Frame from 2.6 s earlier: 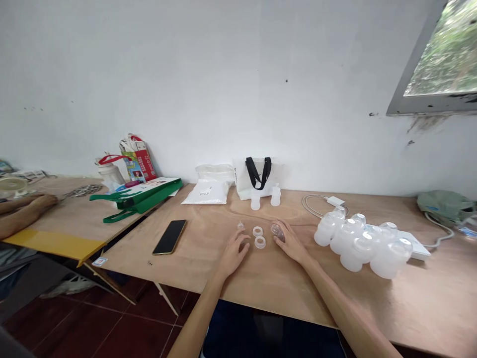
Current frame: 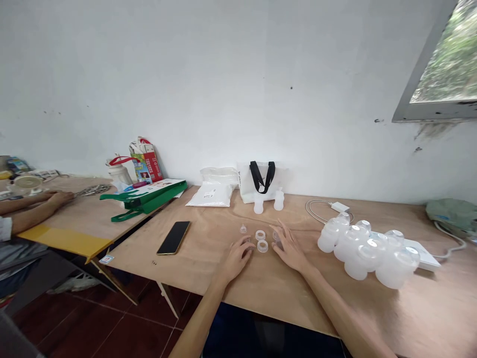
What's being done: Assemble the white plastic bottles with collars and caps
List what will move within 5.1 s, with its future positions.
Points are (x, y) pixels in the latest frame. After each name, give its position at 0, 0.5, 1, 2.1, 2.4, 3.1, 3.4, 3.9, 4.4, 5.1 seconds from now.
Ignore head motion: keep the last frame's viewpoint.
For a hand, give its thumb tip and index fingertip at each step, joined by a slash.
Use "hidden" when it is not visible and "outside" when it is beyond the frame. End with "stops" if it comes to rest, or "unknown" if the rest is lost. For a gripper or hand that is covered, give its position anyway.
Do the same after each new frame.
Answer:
white plastic collar ring: (262, 246) (260, 246) (261, 247) (275, 250) (271, 252) (267, 256) (272, 252) (270, 259) stops
clear silicone nipple: (249, 245) (250, 247) (251, 248) (252, 247) (262, 257) (263, 255) (267, 253) (268, 257) (272, 256) (273, 259)
left hand: (250, 250)/(257, 249) (253, 252)/(254, 240) (253, 252)/(255, 249) (256, 248)/(256, 249) (267, 259)/(264, 261) (270, 259)/(265, 250) (267, 254)/(267, 250) (272, 259)/(266, 249) (275, 261)/(271, 260) (274, 258)/(268, 264)
right hand: (276, 243)/(270, 227) (266, 250)/(253, 241) (264, 251)/(259, 250) (277, 257)/(276, 250) (274, 256)/(272, 245) (270, 263)/(265, 252) (273, 258)/(272, 247) (273, 262)/(269, 257) (276, 257)/(273, 251) (273, 258)/(272, 257)

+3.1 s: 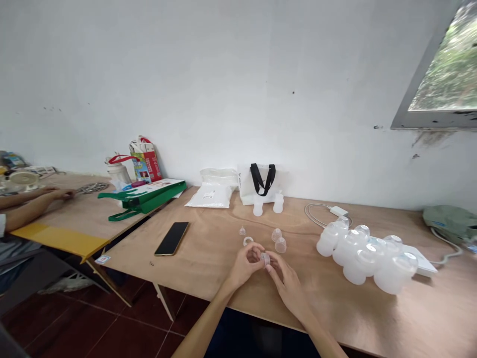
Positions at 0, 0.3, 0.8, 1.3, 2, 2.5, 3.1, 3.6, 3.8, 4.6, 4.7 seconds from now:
white plastic collar ring: (266, 259) (271, 254) (269, 261) (272, 258) (273, 261) (275, 266) (277, 268) (275, 265) (272, 264) stops
clear silicone nipple: (262, 258) (266, 255) (267, 259) (271, 259) (272, 262) (275, 267) (276, 269) (275, 265) (272, 264) stops
left hand: (269, 262)/(264, 253) (266, 257)/(266, 252) (271, 262)/(265, 251) (275, 263)/(270, 262) (273, 261)/(267, 267) (274, 271)/(268, 275) (272, 278)/(268, 280) (272, 267)/(266, 274) (271, 261)/(264, 272) (268, 266)/(262, 272) (268, 265)/(262, 271)
right hand: (270, 265)/(264, 254) (272, 261)/(272, 250) (273, 265)/(269, 260) (275, 260)/(272, 254) (272, 261)/(271, 260) (273, 266)/(277, 271) (278, 269)/(279, 272) (274, 263)/(275, 269) (272, 261)/(268, 266) stops

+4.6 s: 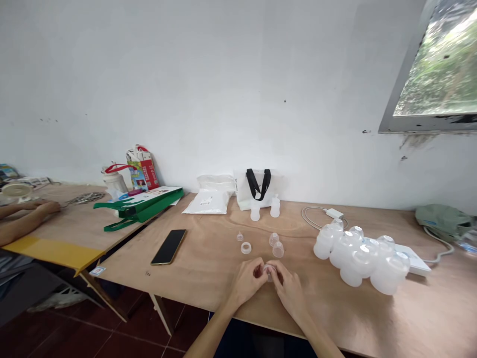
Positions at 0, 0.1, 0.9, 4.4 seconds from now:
white plastic collar ring: (268, 271) (269, 270) (271, 270) (248, 260)
clear silicone nipple: (268, 271) (269, 270) (271, 270) (248, 259)
white plastic bottle: (255, 212) (255, 212) (255, 212) (260, 250)
white plastic bottle: (275, 208) (275, 208) (275, 208) (256, 234)
left hand: (266, 271)/(261, 278) (266, 271)/(261, 277) (269, 271)/(263, 281) (245, 257)/(241, 268)
right hand: (271, 268)/(265, 271) (270, 268)/(265, 269) (272, 269)/(270, 271) (280, 245)/(264, 243)

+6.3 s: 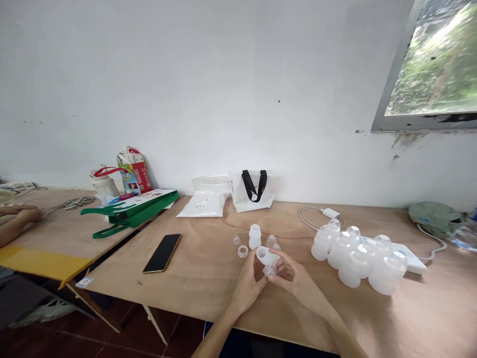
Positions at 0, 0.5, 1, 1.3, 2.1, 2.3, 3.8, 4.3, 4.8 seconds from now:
white plastic collar ring: (271, 271) (274, 282) (284, 267) (282, 277) (283, 280) (280, 277) (277, 263) (280, 263) (274, 266)
clear silicone nipple: (271, 271) (275, 283) hidden hidden hidden hidden (284, 262) (282, 262) (280, 263)
white plastic bottle: (267, 258) (266, 265) (264, 270) (262, 280) (264, 281) (259, 278) (256, 273) (263, 275) (262, 274)
left hand: (273, 273)/(264, 249) (272, 278)/(267, 247) (271, 283)/(270, 253) (271, 296)/(272, 263) (270, 299)/(267, 264) (268, 297)/(261, 270) (256, 271)/(249, 259) (268, 286)/(263, 266) (265, 290)/(265, 268)
right hand: (270, 275)/(266, 253) (279, 281)/(271, 251) (285, 269)/(280, 261) (283, 276)/(278, 273) (281, 265)/(289, 290) (277, 273)/(285, 294) (281, 254)/(285, 274) (283, 251)/(286, 269) (277, 262)/(279, 275)

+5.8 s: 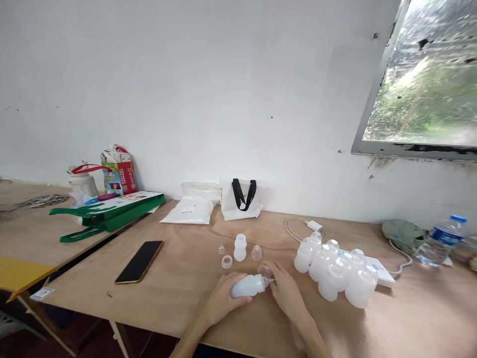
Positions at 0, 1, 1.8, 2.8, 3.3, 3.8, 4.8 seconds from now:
white plastic collar ring: (261, 283) (259, 285) (310, 269) hidden hidden hidden hidden
white plastic bottle: (247, 286) (245, 289) (306, 279) (311, 274) stops
clear dome cap: (265, 271) (268, 284) (313, 267) (315, 261) stops
left hand: (252, 301)/(250, 277) (255, 301)/(250, 282) (260, 308)/(263, 291) (239, 287)/(243, 275) (239, 287)/(243, 275) (239, 287)/(243, 275) (232, 280)/(232, 264)
right hand: (275, 281)/(261, 263) (265, 289)/(268, 282) (303, 266)/(306, 267) (249, 295)/(242, 283) stops

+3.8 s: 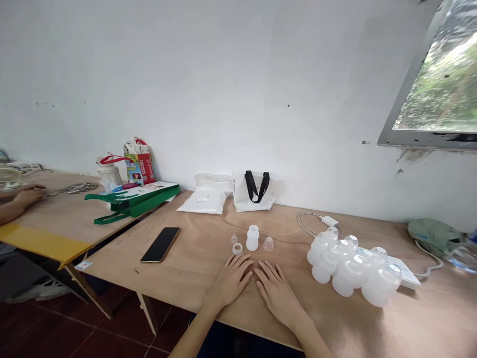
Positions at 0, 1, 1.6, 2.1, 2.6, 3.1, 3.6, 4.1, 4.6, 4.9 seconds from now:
white plastic collar ring: (238, 249) (238, 247) (247, 257) (247, 257) (246, 252) (245, 250) (249, 282) (245, 277) (253, 281) (258, 274)
clear silicone nipple: (234, 238) (234, 238) (234, 238) (234, 238) (236, 239) (238, 245) (239, 251) (241, 258) (239, 256) (249, 260)
left hand: (251, 273)/(255, 263) (244, 267)/(244, 251) (246, 269)/(252, 261) (243, 265)/(241, 242) (250, 258)/(248, 249) (248, 256)/(245, 251) (252, 291)/(256, 266) (237, 268)/(245, 255) (240, 259)/(238, 262) (252, 263)/(250, 266)
right hand: (259, 283)/(252, 271) (259, 283)/(252, 271) (259, 282)/(252, 271) (259, 283)/(252, 271) (259, 283)/(252, 271) (260, 283)/(252, 271) (260, 284)/(254, 274) (257, 291)/(245, 282) (257, 289)/(254, 292) (258, 277)/(258, 266)

